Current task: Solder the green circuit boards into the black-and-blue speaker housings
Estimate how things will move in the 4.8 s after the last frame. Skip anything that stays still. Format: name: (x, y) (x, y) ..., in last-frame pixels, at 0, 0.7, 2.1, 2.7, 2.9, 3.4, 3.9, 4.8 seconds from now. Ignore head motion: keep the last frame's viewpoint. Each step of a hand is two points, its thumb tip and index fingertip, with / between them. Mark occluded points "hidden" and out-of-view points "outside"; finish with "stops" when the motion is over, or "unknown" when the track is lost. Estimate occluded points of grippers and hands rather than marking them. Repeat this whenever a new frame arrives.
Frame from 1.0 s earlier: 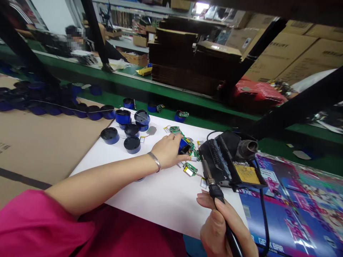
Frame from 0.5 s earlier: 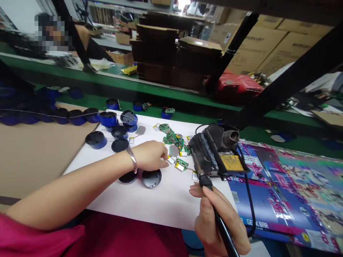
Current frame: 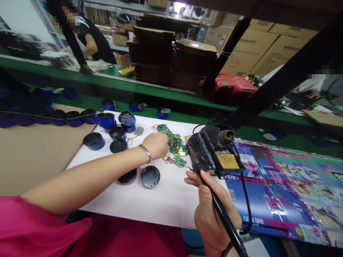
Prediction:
black soldering iron: (210, 193) (186, 180) (168, 197) (181, 190) stops
green circuit board with battery: (167, 148) (163, 157) (153, 177) stops
left hand: (166, 147)/(165, 149) (161, 152)/(161, 148) (151, 179)/(156, 182) (155, 179)/(159, 184) (155, 180)/(158, 185) (154, 179)/(155, 184) (154, 181)/(157, 185) (156, 181)/(157, 184)
right hand: (200, 188)/(201, 174) (170, 163)/(171, 153) (159, 187)/(158, 180) (162, 181)/(167, 172) stops

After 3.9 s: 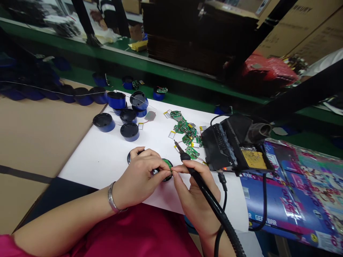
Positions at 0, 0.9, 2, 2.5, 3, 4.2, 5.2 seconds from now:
black soldering iron: (200, 183) (200, 184) (213, 223) (205, 222) (199, 223) (205, 226) (206, 228)
left hand: (167, 171)/(170, 175) (169, 172)/(171, 174) (161, 173)/(162, 181) stops
right hand: (178, 173)/(185, 163) (178, 173)/(185, 165) (205, 212)/(214, 214) (194, 217)/(201, 215) (190, 216)/(195, 216) (197, 218)/(208, 221) (197, 219)/(206, 220)

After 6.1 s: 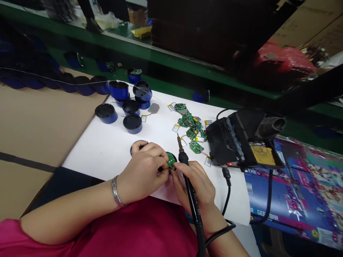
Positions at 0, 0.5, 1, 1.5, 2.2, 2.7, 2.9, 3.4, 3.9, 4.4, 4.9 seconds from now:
black soldering iron: (190, 189) (191, 194) (219, 189) (235, 188) (230, 185) (227, 184) (227, 184) (226, 184) (219, 194) (217, 193) (215, 183)
right hand: (177, 173)/(174, 165) (176, 180)/(176, 172) (200, 178)/(206, 167) (209, 175)/(219, 177) (204, 174)/(214, 179) (202, 173)/(213, 178) (202, 171)/(213, 176) (200, 175)/(209, 176) (195, 182)/(202, 185) (201, 182)/(210, 188) (197, 171)/(194, 159)

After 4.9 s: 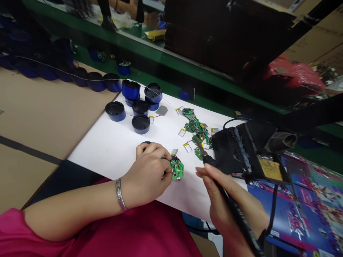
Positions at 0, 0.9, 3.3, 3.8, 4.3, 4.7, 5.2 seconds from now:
black soldering iron: (225, 194) (198, 197) hidden hidden (232, 212) (219, 198) (195, 197)
right hand: (205, 179)/(205, 167) (184, 182)/(184, 174) unknown

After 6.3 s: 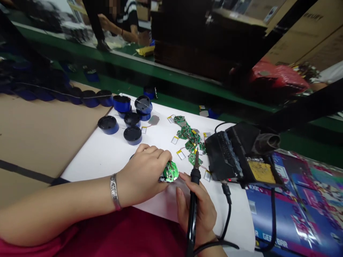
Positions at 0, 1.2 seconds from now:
black-and-blue speaker housing: (165, 174) (169, 96)
green circuit board with battery: (170, 171) (173, 95)
black-and-blue speaker housing: (134, 157) (142, 164)
left hand: (167, 177)/(168, 164) (143, 174)/(150, 148)

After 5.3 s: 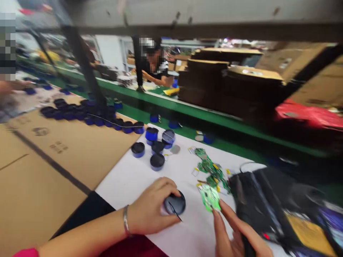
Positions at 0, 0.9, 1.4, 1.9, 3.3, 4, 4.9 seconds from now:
black soldering iron: (249, 247) (201, 238) (222, 232) (221, 230) outside outside outside
green circuit board with battery: (210, 198) (181, 205) stops
left hand: (179, 221)/(182, 200) (177, 201)/(182, 201) (182, 206)/(188, 208) (183, 208)/(188, 211) (175, 209)/(177, 217) stops
right hand: (215, 214)/(219, 202) (186, 216)/(188, 207) (192, 207)/(200, 199) (193, 208)/(202, 200) (236, 255)/(244, 254) outside (200, 253)/outside

